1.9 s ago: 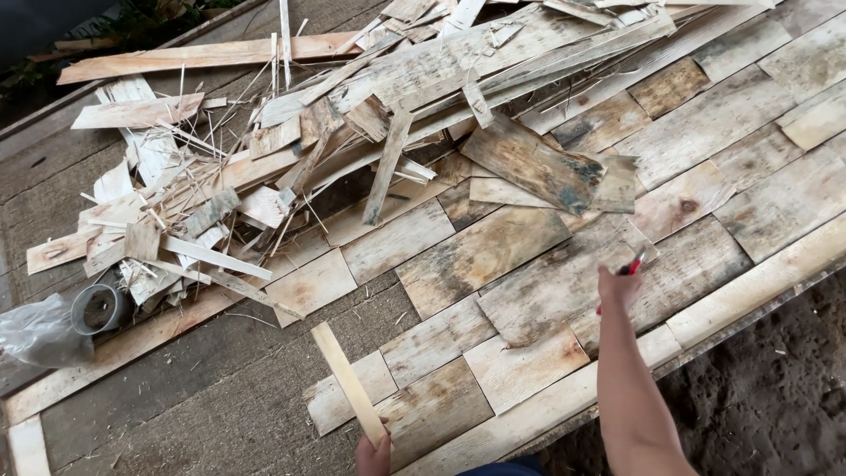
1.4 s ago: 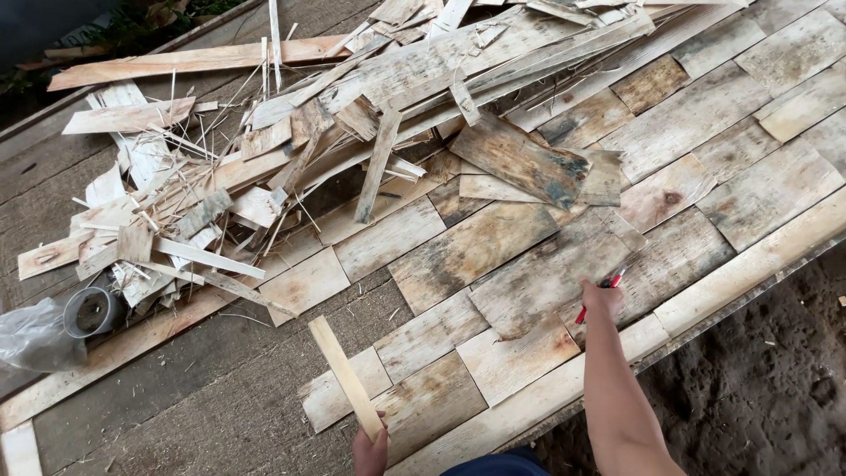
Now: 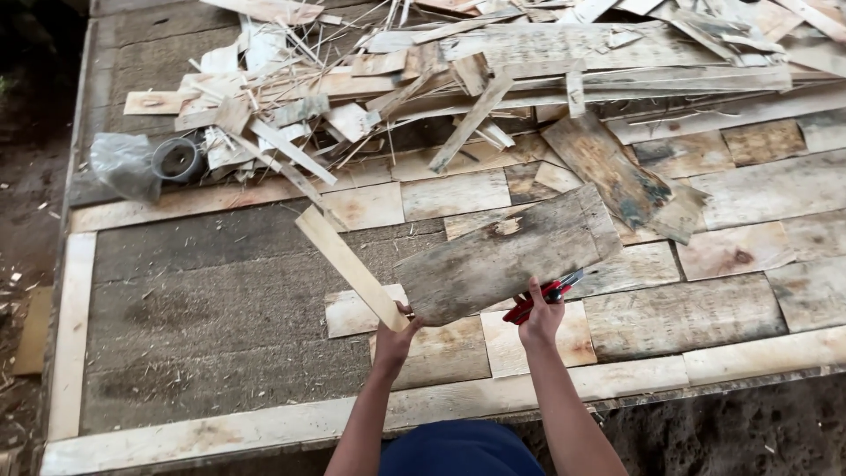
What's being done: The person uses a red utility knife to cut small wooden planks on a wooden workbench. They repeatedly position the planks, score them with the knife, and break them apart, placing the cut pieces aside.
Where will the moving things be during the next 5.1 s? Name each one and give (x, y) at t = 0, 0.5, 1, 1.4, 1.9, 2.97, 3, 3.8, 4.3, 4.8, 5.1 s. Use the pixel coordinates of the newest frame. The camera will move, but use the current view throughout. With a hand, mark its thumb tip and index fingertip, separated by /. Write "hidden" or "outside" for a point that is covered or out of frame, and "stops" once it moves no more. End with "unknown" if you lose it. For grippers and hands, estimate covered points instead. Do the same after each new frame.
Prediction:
red utility knife: (542, 297) (541, 305) (537, 311) (536, 314) (538, 282) (480, 281) (473, 284) (335, 319) (311, 317) (237, 346) (227, 362)
narrow pale wooden strip: (352, 267) (293, 295) (272, 311) (284, 293) (298, 253) (216, 326) (210, 330) (77, 391) (69, 367) (195, 317) (195, 322)
grey weathered wooden plank: (508, 257) (452, 285) (442, 292) (437, 295) (442, 262) (385, 277) (378, 280) (247, 323) (223, 323) (215, 323) (215, 323)
left hand: (421, 318)/(402, 311) (372, 331)/(357, 325) (351, 335)/(335, 332) (353, 334)/(337, 327) (363, 296)/(348, 293) (300, 327)/(288, 327) (294, 331)/(282, 331) (175, 381)/(158, 383) (145, 380)/(130, 386) (223, 351)/(215, 348) (224, 353)/(224, 352)
right hand: (532, 278)/(544, 283) (531, 286)/(540, 289) (526, 294)/(536, 294) (516, 303)/(534, 298) (519, 274)/(532, 271) (460, 274)/(472, 272) (454, 277)/(466, 275) (319, 317)/(331, 305) (297, 311)/(303, 306) (213, 355)/(230, 351) (206, 370)/(218, 361)

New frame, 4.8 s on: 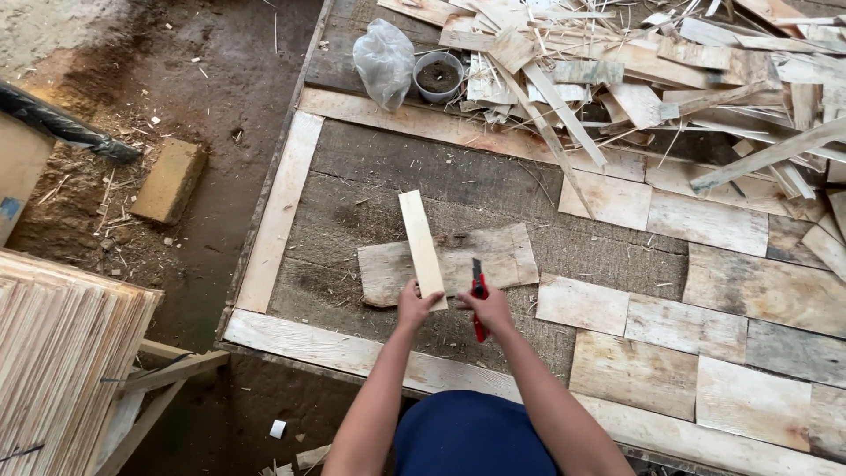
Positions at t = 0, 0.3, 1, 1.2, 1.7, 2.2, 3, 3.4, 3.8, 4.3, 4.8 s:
red utility knife: (478, 299) (468, 311) (466, 316) (462, 320) (467, 319) (466, 317) (467, 317) (467, 318) (468, 294) (464, 290) (465, 300)
narrow pale wooden strip: (423, 250) (432, 257) (417, 262) (431, 263) stops
left hand: (446, 294)/(429, 286) (444, 296)/(438, 294) (436, 284)/(436, 278) (435, 286)/(434, 280) (438, 287)/(434, 260) stops
right hand: (455, 298)/(465, 300) (448, 312)/(454, 305) (444, 312)/(450, 310) (445, 318)/(449, 313) (449, 319)/(453, 314) (450, 320)/(456, 315) (449, 320)/(456, 315) (448, 320)/(455, 316) (453, 301)/(458, 309) (444, 310)/(457, 305) (446, 312)/(456, 309)

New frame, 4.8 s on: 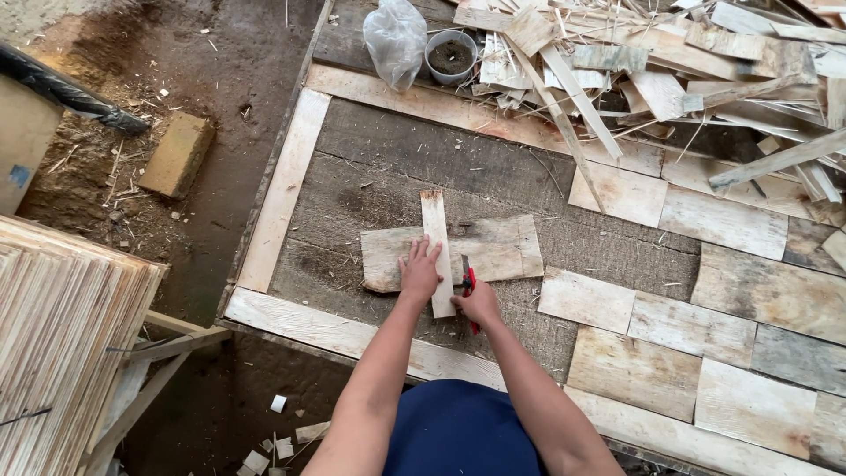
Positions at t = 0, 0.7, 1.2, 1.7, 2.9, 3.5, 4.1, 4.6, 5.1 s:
red utility knife: (469, 290) (466, 280) (453, 242) (449, 235) (453, 297) (458, 258) (448, 232) (452, 266) (454, 307)
right hand: (449, 301)/(459, 298) (450, 294)/(457, 295) (442, 250)/(454, 257) (435, 245)/(446, 251) (444, 308)/(455, 313) (445, 261)/(457, 273) (433, 242)/(443, 251) (440, 274)/(452, 284) (443, 312)/(451, 325)

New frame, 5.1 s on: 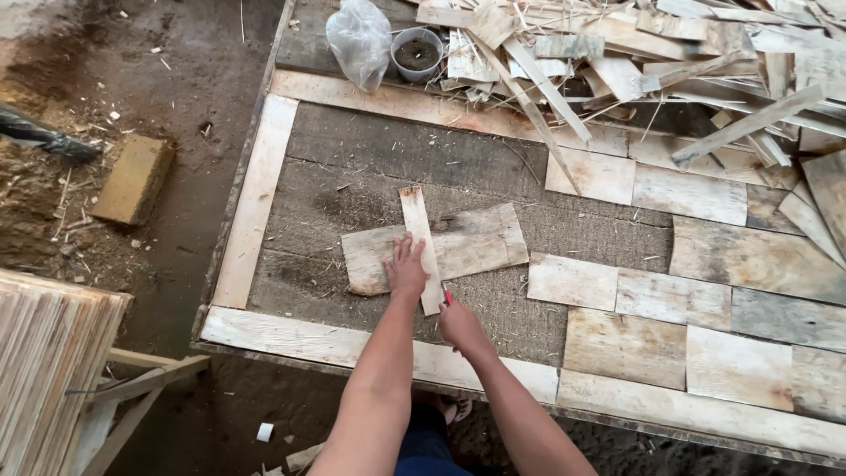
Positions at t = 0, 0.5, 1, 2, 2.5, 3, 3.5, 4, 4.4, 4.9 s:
red utility knife: (447, 299) (442, 243) (432, 227) (443, 264) (448, 288) (449, 279) (484, 288) (609, 325) (618, 314) (613, 313)
narrow pale wooden strip: (422, 250) (423, 246) (424, 245) (423, 247) (423, 247) (427, 239) (448, 231) (633, 267) (637, 275) (637, 275)
left hand: (429, 274)/(424, 239) (430, 274)/(424, 241) (428, 272)/(425, 239) (431, 274)/(425, 242) (431, 273)/(425, 239) (420, 253)/(408, 230) (423, 257)/(409, 214) (429, 259)/(422, 212) (428, 258)/(417, 221) (425, 247)/(419, 229)
right hand: (437, 305)/(445, 319) (430, 249)/(441, 259) (423, 236)/(434, 244) (433, 272)/(449, 276) (438, 298)/(453, 304) (429, 302)/(455, 288) (459, 287)/(469, 290) (589, 305)/(595, 318) (595, 324)/(614, 322) (593, 323)/(616, 320)

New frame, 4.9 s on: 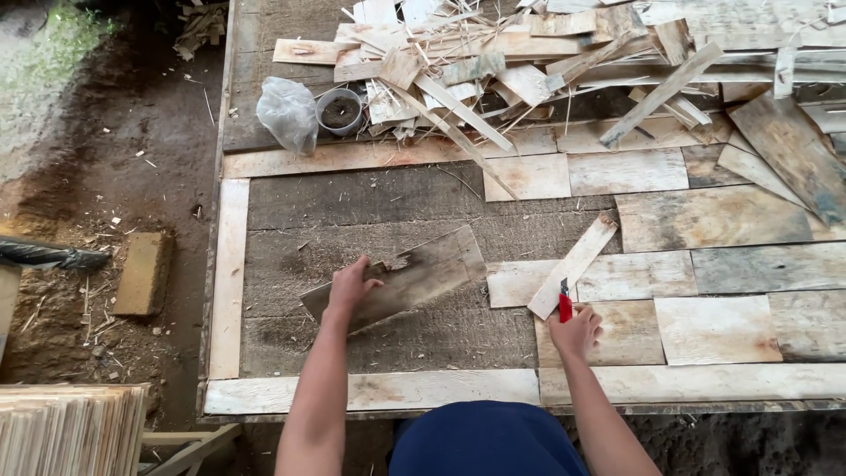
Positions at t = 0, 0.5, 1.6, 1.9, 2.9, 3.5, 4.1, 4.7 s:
red utility knife: (564, 307) (568, 326) (568, 326) (568, 326) (568, 326) (568, 326) (568, 326) (566, 344)
grey weathered wooden plank: (394, 280) (454, 278) (474, 281) (476, 283) (476, 283) (423, 308) (397, 266) (379, 281)
short weathered plank piece: hidden hidden hidden hidden hidden (519, 253) (448, 295) (448, 295)
left hand: (381, 285)/(371, 270) (429, 281)/(416, 273) (453, 285)/(434, 279) (456, 288)/(437, 281) (457, 291)/(439, 285) (398, 276)/(398, 274) (355, 288)/(347, 290) (352, 310)/(339, 314)
right hand: (553, 319)/(575, 311) (497, 288)/(496, 286) (493, 302)/(506, 297) (498, 309)/(508, 309) (501, 308)/(511, 323) (511, 296)/(525, 285) (467, 292)/(468, 284) (534, 301)/(557, 291)

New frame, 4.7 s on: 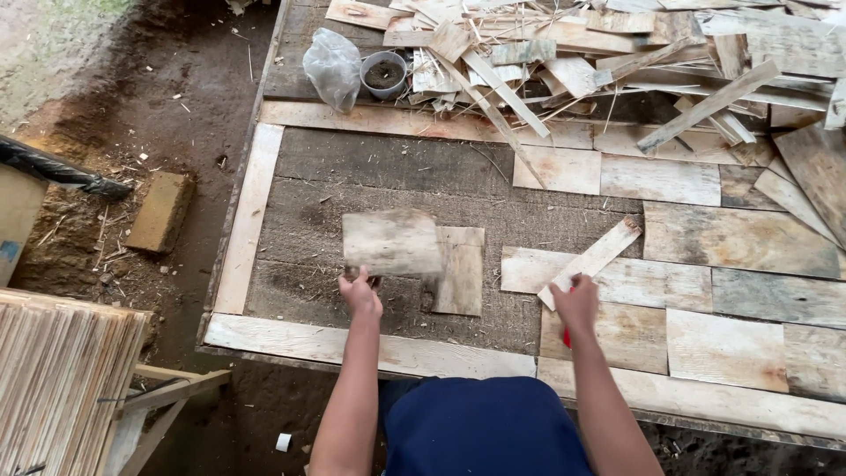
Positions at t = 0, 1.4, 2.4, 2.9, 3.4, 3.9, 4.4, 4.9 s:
red utility knife: (568, 331) (382, 223) (382, 226) (379, 225) (376, 219) (381, 226) (394, 254) (459, 254)
grey weathered wooden plank: (391, 243) (353, 252) stops
left hand: (361, 264)/(348, 267) (385, 264)/(376, 229) (387, 264)/(378, 230) (387, 264)/(377, 229) (386, 263)/(378, 230) (385, 263)/(377, 229) (387, 268)/(376, 223) (376, 236)/(371, 223)
right hand: (543, 285)/(567, 279) (391, 239)/(404, 245) (388, 250)/(399, 257) (386, 245)/(399, 256) (384, 239)/(398, 247) (388, 248)/(400, 255) (392, 264)/(405, 278) (434, 279)/(475, 270)

